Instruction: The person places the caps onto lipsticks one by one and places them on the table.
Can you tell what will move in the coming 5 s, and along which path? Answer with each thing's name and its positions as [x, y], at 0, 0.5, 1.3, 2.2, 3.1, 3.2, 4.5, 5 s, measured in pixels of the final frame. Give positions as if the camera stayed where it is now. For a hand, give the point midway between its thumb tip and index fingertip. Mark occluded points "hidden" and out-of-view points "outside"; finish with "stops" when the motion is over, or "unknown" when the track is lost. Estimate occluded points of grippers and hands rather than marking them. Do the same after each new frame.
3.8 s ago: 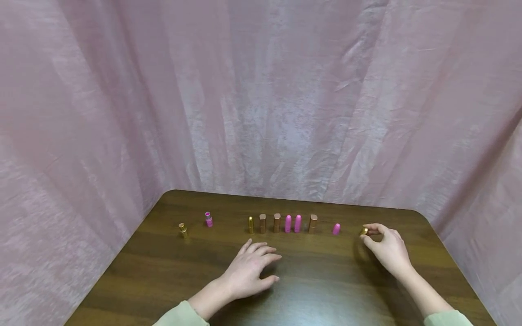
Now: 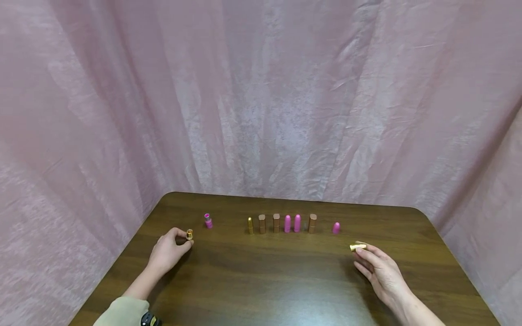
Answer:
gold lipstick cap: [358, 246] [357, 248] [350, 244] [327, 237] [315, 238] [313, 238] [291, 244] [239, 227]
gold lipstick base: [190, 236] [209, 240] [258, 241] [287, 239] [296, 239] [296, 238] [282, 246] [239, 234]
left hand: [189, 239] [206, 243] [255, 243] [284, 240] [293, 240] [294, 240] [279, 246] [237, 234]
right hand: [353, 246] [352, 247] [346, 244] [323, 235] [311, 236] [309, 237] [295, 244] [323, 244]

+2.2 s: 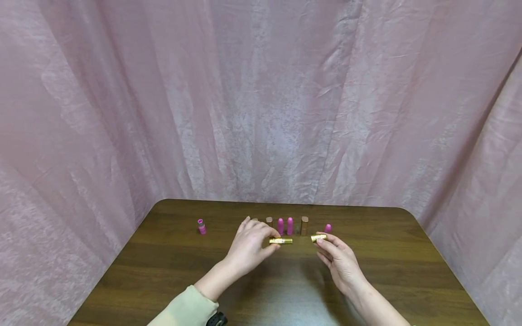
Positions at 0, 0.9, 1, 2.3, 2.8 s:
gold lipstick cap: [318, 237] [307, 238] [305, 238] [284, 245] [232, 231]
gold lipstick base: [280, 241] [288, 240] [288, 239] [275, 248] [232, 238]
left hand: [276, 242] [286, 242] [286, 241] [272, 249] [230, 238]
right hand: [314, 236] [302, 237] [301, 237] [288, 245] [315, 244]

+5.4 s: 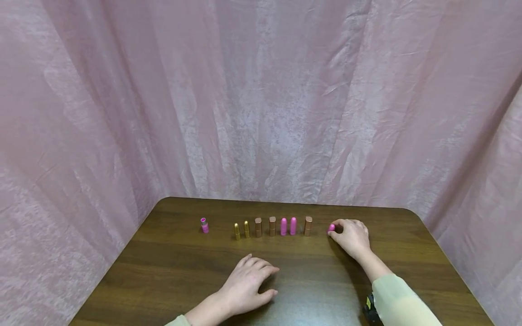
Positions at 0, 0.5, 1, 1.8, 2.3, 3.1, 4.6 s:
pink lipstick cap: [332, 228] [336, 230] [342, 240] [342, 245] [343, 247] stops
pink lipstick base: [205, 226] [205, 226] [205, 226] [205, 226] [204, 225] [204, 224] [227, 239]
left hand: [275, 280] [267, 275] [227, 255] [196, 231] [203, 227] [204, 228] [224, 242]
right hand: [327, 229] [332, 228] [335, 238] [336, 244] stops

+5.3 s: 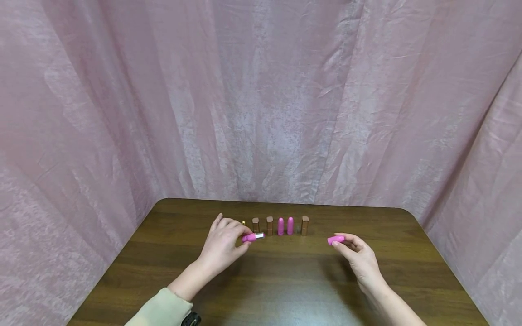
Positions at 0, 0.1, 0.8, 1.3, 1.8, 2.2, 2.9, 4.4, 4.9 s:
pink lipstick cap: [336, 239] [334, 239] [325, 238] [325, 239] [311, 239] [305, 239] [299, 241] stops
pink lipstick base: [251, 237] [255, 237] [271, 241] [273, 239] [280, 240] [282, 240] [282, 241] stops
left hand: [247, 239] [249, 240] [265, 242] [267, 240] [273, 240] [275, 240] [277, 241] [279, 242] [281, 243]
right hand: [330, 239] [328, 238] [319, 237] [320, 238] [307, 238] [300, 238] [294, 239] stops

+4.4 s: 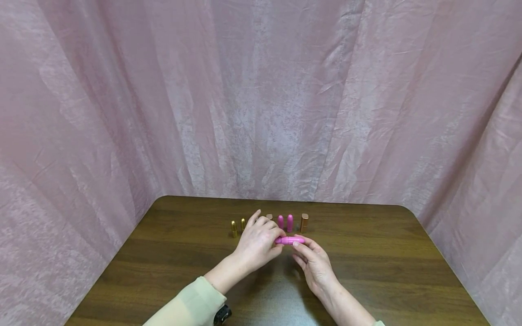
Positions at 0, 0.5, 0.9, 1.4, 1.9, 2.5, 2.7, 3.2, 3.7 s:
pink lipstick cap: [297, 240] [297, 241] [296, 243] [283, 244] [242, 234] [216, 228] [216, 228] [223, 226] [222, 227]
pink lipstick base: [283, 240] [284, 241] [283, 243] [272, 245] [236, 239] [214, 235] [216, 235] [223, 234] [224, 234]
left hand: [279, 240] [280, 241] [280, 243] [269, 246] [234, 241] [213, 235] [215, 235] [221, 233] [222, 235]
right hand: [291, 239] [291, 240] [291, 242] [288, 242] [316, 242] [341, 248] stops

